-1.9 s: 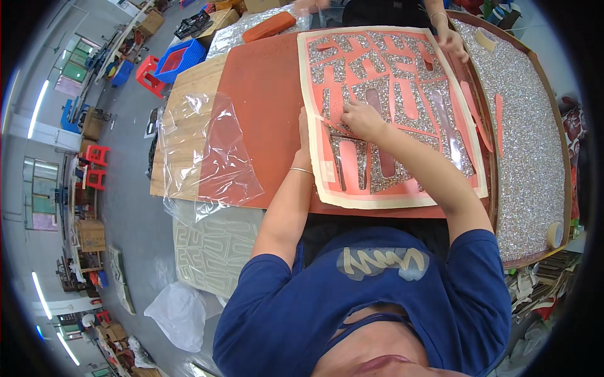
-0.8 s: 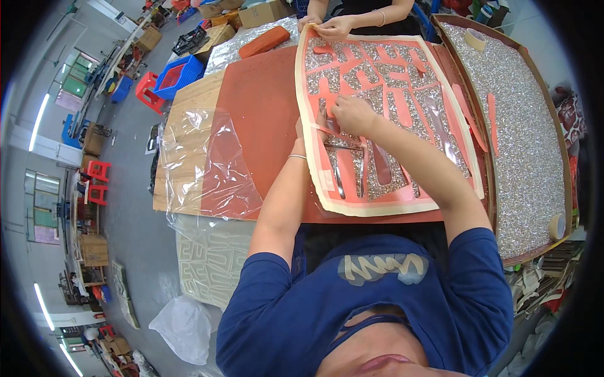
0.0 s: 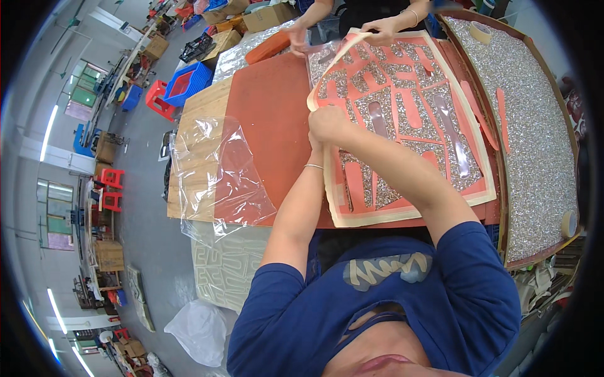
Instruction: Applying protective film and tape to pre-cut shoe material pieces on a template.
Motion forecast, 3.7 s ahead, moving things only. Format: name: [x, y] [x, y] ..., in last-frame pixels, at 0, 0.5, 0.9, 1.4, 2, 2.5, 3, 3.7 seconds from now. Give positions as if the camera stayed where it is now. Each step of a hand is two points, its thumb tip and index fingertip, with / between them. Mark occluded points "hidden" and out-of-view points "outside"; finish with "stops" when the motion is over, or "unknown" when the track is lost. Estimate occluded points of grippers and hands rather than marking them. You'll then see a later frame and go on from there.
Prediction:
orange cut-out stencil with tape border: [398, 124] [418, 130] [421, 132] [410, 136] [425, 132] [418, 135] [445, 144] [481, 164]
left hand: [332, 121]/[326, 112] [342, 109]/[330, 103] [288, 112]/[285, 110] [384, 120]/[381, 117] [383, 135]/[379, 129] [394, 133]/[398, 124] [401, 143]/[401, 137] [389, 109]/[387, 102]
right hand: [318, 130]/[325, 127] [412, 90]/[417, 98] [428, 79]/[432, 87] [399, 118]/[404, 120] [417, 146]/[417, 145] [448, 86]/[448, 85] [456, 198]/[421, 169] [548, 170]/[511, 162]

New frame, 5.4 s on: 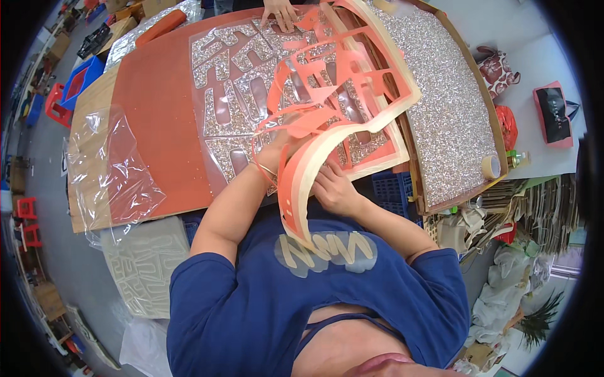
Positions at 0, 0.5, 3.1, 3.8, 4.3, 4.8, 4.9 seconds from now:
orange cut-out stencil with tape border: [344, 108] [365, 77] [454, 10] [494, 51] [491, 73] [432, 85] [433, 90]
right hand: [312, 199]/[304, 171] [377, 131]/[364, 120] unknown

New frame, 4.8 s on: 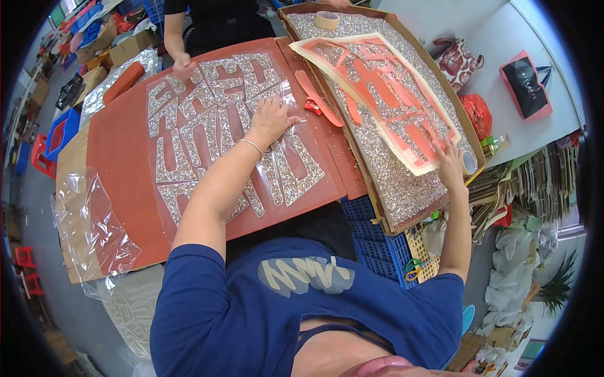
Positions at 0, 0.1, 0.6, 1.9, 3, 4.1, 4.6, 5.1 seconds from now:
orange cut-out stencil with tape border: [389, 96] [391, 100] [381, 110] stops
left hand: [299, 120]/[284, 111] [299, 119]/[283, 111] [271, 93]/[263, 96] [160, 203]/[157, 201] [214, 238]/[203, 225] [238, 242]/[214, 215] [241, 247]/[218, 215] [246, 243]/[232, 206]
right hand: [446, 163]/[435, 142] [444, 167]/[435, 147] [311, 205]/[302, 185] [402, 185]/[403, 183] [216, 219]/[208, 214] [277, 196]/[272, 193] [242, 209]/[230, 203] [401, 183]/[401, 177]

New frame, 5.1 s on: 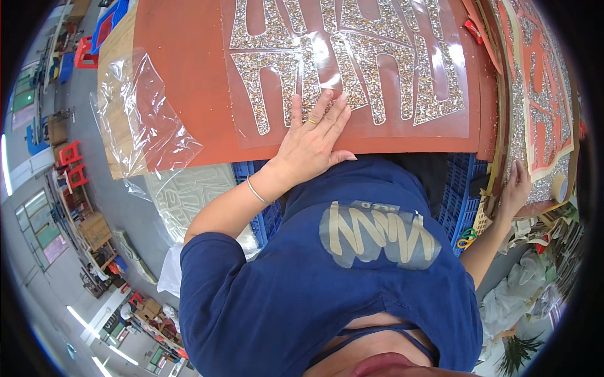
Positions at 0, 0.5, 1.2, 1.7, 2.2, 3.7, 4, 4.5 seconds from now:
left hand: [349, 159]/[346, 108] [350, 156]/[334, 99] [349, 154]/[340, 104] [345, 155]/[343, 106] [343, 157]/[342, 104] [381, 159]/[383, 108] [395, 162]/[409, 114] [387, 155]/[396, 114]
right hand: [515, 164]/[517, 157] [493, 138]/[493, 132] [365, 112]/[359, 99] [364, 111]/[360, 99] [510, 151]/[514, 142] [428, 129]/[423, 117] [512, 159]/[515, 153] [505, 166]/[506, 164]

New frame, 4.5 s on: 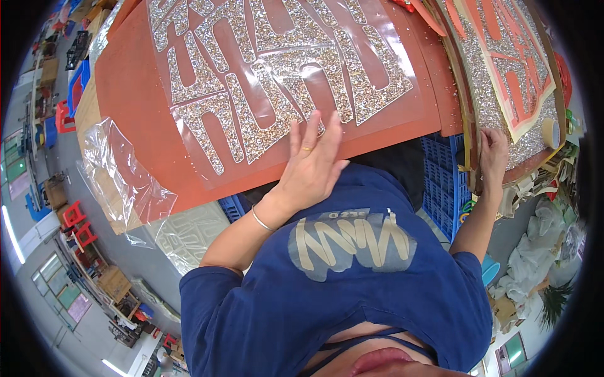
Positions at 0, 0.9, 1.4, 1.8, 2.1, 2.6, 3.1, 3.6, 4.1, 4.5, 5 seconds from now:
left hand: [340, 162]/[333, 121] [316, 168]/[306, 134] [330, 167]/[329, 136] [329, 173]/[323, 143] [327, 172]/[321, 146] [285, 196]/[285, 194] [247, 179]/[225, 164] [253, 177]/[226, 160] [235, 178]/[224, 170] [226, 164]/[218, 162] [221, 163]/[218, 167]
right hand: [483, 131]/[483, 129] [349, 137]/[336, 125] [490, 127]/[488, 119] [490, 120]/[490, 116] [378, 106]/[370, 96] [242, 166]/[237, 161] [267, 158]/[245, 153] [405, 137]/[407, 124] [390, 124]/[391, 108] unknown

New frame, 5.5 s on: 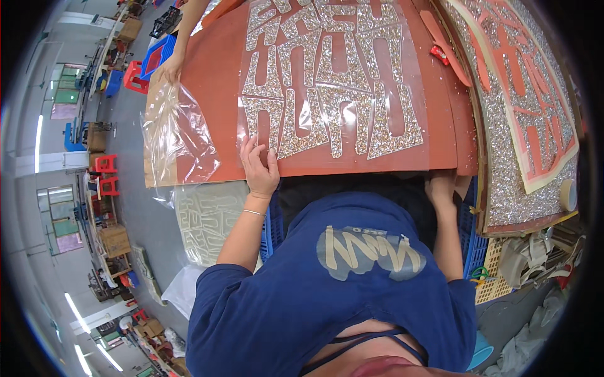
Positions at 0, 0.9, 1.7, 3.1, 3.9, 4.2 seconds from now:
clear plastic film: [177, 139] [177, 139] [177, 139] [322, 25] outside outside
left hand: [272, 151]/[265, 147] [208, 112]/[195, 117] [253, 28]/[268, 29] [252, 57]/[249, 58] outside outside
right hand: [429, 170]/[435, 154] [443, 141]/[433, 137] outside [440, 106]/[430, 97] [440, 24]/[441, 19] [382, 23]/[395, 20]

